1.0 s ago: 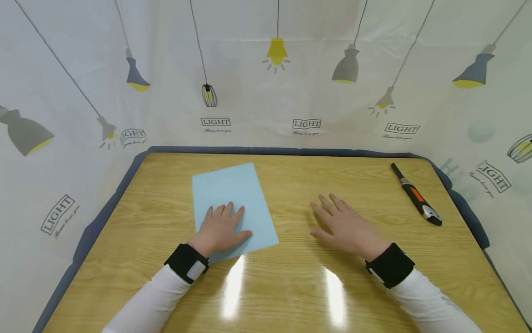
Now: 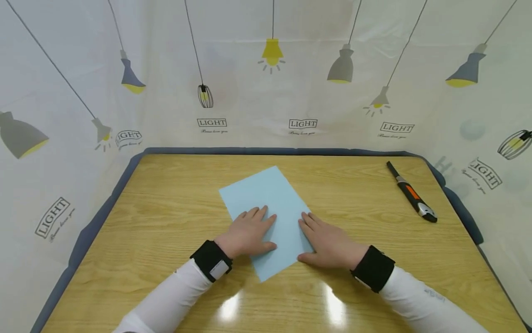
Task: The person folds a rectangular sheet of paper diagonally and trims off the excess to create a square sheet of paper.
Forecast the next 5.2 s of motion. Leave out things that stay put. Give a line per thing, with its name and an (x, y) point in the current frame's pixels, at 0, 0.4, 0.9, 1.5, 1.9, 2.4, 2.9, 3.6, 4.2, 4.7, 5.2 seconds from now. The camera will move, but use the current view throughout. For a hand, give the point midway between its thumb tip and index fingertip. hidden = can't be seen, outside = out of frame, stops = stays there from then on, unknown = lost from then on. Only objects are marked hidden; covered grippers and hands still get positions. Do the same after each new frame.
light blue sheet of paper: (272, 219) (279, 218) (287, 215) (286, 215) (286, 215) (286, 212) (282, 203) stops
left hand: (276, 227) (277, 231) (290, 229) (285, 234) (284, 236) (279, 226) (276, 231) (269, 213) (283, 206) (289, 210) (289, 210)
right hand: (298, 235) (311, 229) (305, 241) (306, 247) (305, 241) (310, 230) (330, 221) (331, 211) stops

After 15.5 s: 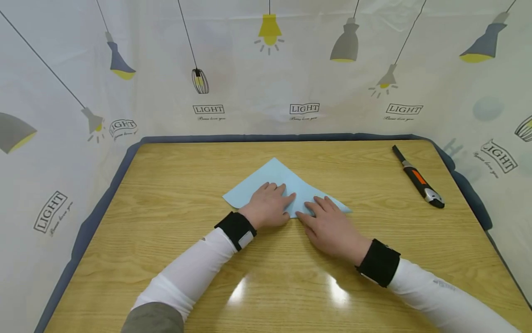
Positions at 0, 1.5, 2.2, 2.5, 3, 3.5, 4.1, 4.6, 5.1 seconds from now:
left hand: (292, 201) (289, 213) (289, 224) (290, 225) (291, 226) (292, 227) (294, 229) unknown

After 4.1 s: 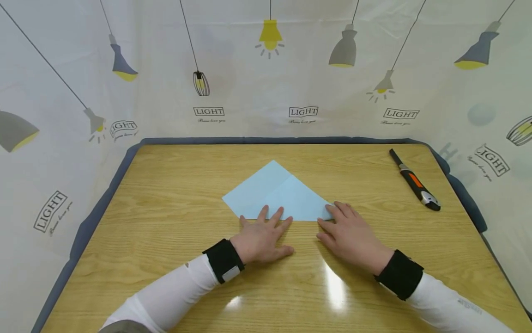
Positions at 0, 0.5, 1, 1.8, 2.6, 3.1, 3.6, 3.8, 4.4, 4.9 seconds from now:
light blue sheet of paper: (280, 195) (280, 195) (281, 196) (292, 196) (303, 201) stops
right hand: (317, 226) (340, 226) (346, 228) (339, 213) unknown

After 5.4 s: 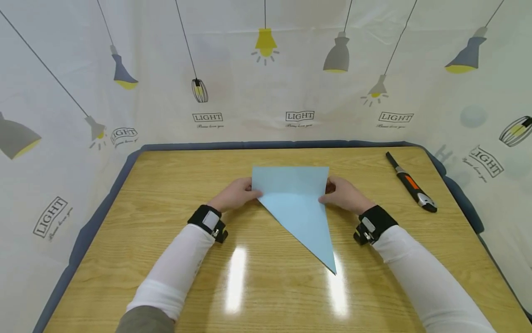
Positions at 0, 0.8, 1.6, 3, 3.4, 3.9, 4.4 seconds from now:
light blue sheet of paper: (299, 203) (300, 179) (302, 175) (306, 193) (308, 202) (305, 204) (296, 200)
left hand: (262, 191) (262, 176) (262, 171) (252, 178) (250, 169) (244, 174) (249, 178)
right hand: (320, 194) (325, 171) (322, 165) (326, 167) (328, 167) (326, 170) (319, 174)

